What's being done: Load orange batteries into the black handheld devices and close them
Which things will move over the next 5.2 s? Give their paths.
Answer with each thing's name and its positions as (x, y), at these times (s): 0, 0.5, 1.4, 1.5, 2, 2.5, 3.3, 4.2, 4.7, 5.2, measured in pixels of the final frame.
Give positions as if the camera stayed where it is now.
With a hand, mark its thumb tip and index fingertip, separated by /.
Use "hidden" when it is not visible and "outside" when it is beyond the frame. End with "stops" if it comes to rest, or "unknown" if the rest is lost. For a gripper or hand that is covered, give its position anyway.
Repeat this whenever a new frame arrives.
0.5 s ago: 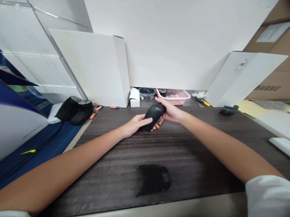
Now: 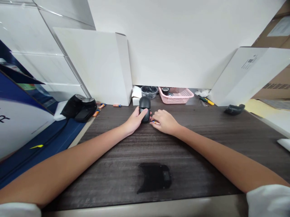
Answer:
black handheld lint remover: (145, 108) (148, 111) (144, 108) (144, 108) (143, 108) (146, 109) (142, 105) (150, 105) (158, 113) (151, 129)
orange battery: (155, 122) (149, 127) (139, 135) (139, 135) (133, 148) (139, 132) (146, 111) hidden hidden hidden
orange battery: (163, 121) (163, 121) (163, 121) (163, 121) (163, 121) (159, 118) (153, 114) hidden hidden hidden
black battery cover: (145, 116) (146, 119) (146, 164) stops
left hand: (149, 108)/(146, 109) (149, 111)/(150, 108) (147, 106)/(147, 109) (143, 104)/(148, 109) (137, 101)/(148, 108) (150, 108)/(149, 111) (151, 111)/(146, 109) (151, 114)/(152, 107) (154, 115)/(152, 109) (150, 142)/(146, 126)
right hand: (151, 124)/(153, 123) (154, 113)/(154, 110) (159, 116)/(162, 117) (152, 128)/(152, 123) (132, 152)/(132, 149) (146, 115)/(149, 118) (152, 117)/(158, 120) (152, 107)/(159, 99) (159, 119)/(158, 104) (158, 137)/(152, 122)

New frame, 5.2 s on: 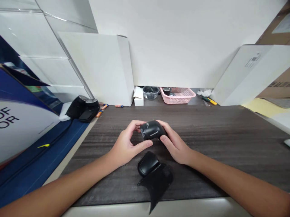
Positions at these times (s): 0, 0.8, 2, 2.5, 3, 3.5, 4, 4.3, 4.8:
black handheld lint remover: (152, 130) (155, 136) (159, 132) (152, 141) (149, 135) (151, 133) (155, 139) (152, 129) (149, 126)
orange battery: hidden hidden hidden hidden hidden hidden (168, 139) (162, 129) (163, 120)
orange battery: hidden hidden hidden hidden hidden hidden (168, 143) (161, 132) (159, 125)
left hand: (152, 142)/(147, 126) (153, 149)/(149, 126) (151, 147)/(152, 126) (153, 148)/(152, 130) (141, 133)/(147, 120) (147, 143)/(160, 133) (154, 149)/(152, 127) (149, 138)/(145, 120) (148, 132)/(144, 119)
right hand: (160, 137)/(154, 122) (158, 150)/(157, 126) (163, 136)/(165, 116) (159, 154)/(155, 134) (153, 163)/(151, 127) (159, 137)/(155, 137) (152, 153)/(156, 133) (165, 133)/(156, 126) (166, 124)/(156, 121)

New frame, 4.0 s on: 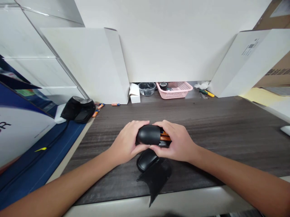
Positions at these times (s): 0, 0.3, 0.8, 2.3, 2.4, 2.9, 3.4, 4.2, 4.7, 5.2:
black handheld lint remover: (152, 135) (149, 126) (146, 123) (134, 114) (135, 114) (134, 114) (135, 114) (136, 115) (144, 119) (144, 120)
orange battery: (165, 134) (159, 124) (160, 116) hidden hidden hidden (168, 113) stops
orange battery: (165, 139) (158, 128) (156, 121) (161, 115) (162, 118) (159, 115) stops
black battery cover: (147, 160) (147, 160) (147, 160) (147, 160) (147, 160) (152, 132) (152, 134) (158, 124) (161, 117) (162, 118)
left hand: (152, 145)/(149, 123) (146, 135)/(142, 117) (145, 129)/(140, 116) (135, 117)/(128, 110) (136, 116)/(130, 112) (135, 115)/(130, 113) (135, 116)/(131, 114) (136, 116)/(132, 114) (141, 122)/(139, 117) (141, 124)/(138, 117)
right hand: (149, 149)/(152, 129) (162, 129)/(152, 122) (163, 119)/(153, 117) (159, 117)/(155, 109) (156, 120)/(153, 112) (152, 130)/(153, 128) (153, 140)/(148, 129) (157, 128)/(155, 119) (157, 122)/(154, 115) (159, 120)/(154, 116)

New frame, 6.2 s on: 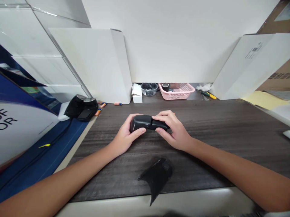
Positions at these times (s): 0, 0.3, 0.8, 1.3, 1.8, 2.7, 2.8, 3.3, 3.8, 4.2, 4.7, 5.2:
black handheld lint remover: (148, 123) (149, 124) (157, 117) (161, 112) (169, 117) (225, 106) (232, 104) (237, 101) stops
black handheld lint remover: (166, 87) (166, 87) (166, 87) (166, 87) (166, 87) (170, 88) (170, 88) (168, 81) (158, 127) (163, 132) (155, 120) (147, 113)
orange battery: (170, 113) (170, 113) (170, 113) (170, 113) (170, 113) (170, 113) (170, 113) (170, 113) (162, 111) (162, 109) (160, 110) (157, 112)
black battery cover: (159, 124) (159, 125) (165, 118) (167, 113) (176, 118) (232, 109) (236, 107) hidden hidden hidden hidden hidden
black fabric scrap: (157, 176) (157, 176) (157, 176) (135, 125) (106, 107) stops
left hand: (145, 128)/(143, 118) (146, 129)/(144, 119) (149, 131)/(144, 117) (136, 134)/(140, 131) (160, 95)/(158, 94) (173, 90)/(168, 84) (173, 89)/(168, 83) (166, 69)/(164, 72) (161, 148)/(160, 125) (157, 151)/(160, 133) (157, 128)/(154, 125) (150, 116)/(149, 114)
right hand: (157, 130)/(153, 119) (154, 139)/(151, 119) (158, 122)/(155, 111) (160, 117)/(160, 107) (168, 120)/(167, 112) (222, 110)/(225, 103) (233, 108)/(236, 103) (217, 105)/(220, 98) (161, 113)/(160, 112) (161, 111)/(160, 111) (163, 108)/(159, 107) (156, 113)/(156, 109)

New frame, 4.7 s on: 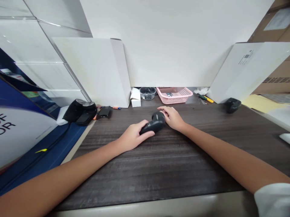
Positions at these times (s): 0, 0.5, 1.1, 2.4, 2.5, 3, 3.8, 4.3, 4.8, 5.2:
black handheld lint remover: (153, 124) (145, 117) (146, 118) (143, 117) (144, 117) (147, 118) (147, 118) (147, 119) (143, 121) (144, 120)
orange battery: (158, 115) (155, 116) (147, 124) (143, 120) (144, 121) (146, 129) (144, 124) (147, 129) (141, 128) (141, 127)
orange battery: hidden hidden hidden (155, 112) (151, 117) (143, 130) (141, 124) (144, 128) (138, 127) (138, 127)
black battery cover: (147, 128) (144, 126) (139, 151) stops
left hand: (155, 132)/(152, 129) (148, 120)/(148, 118) (147, 119)/(148, 120) (143, 112)/(147, 117) (143, 113)/(147, 117) (151, 125)/(150, 122) (148, 119)/(149, 118) (146, 118)/(150, 125) (141, 112)/(151, 123) (141, 112)/(150, 123)
right hand: (161, 112)/(158, 110) (154, 117)/(154, 113) (150, 124)/(145, 123) (157, 114)/(155, 113) (154, 118)/(151, 117) (149, 123)/(141, 120) (155, 117)/(155, 109) (152, 122)/(152, 106) (151, 123)/(150, 107) (151, 125)/(149, 106)

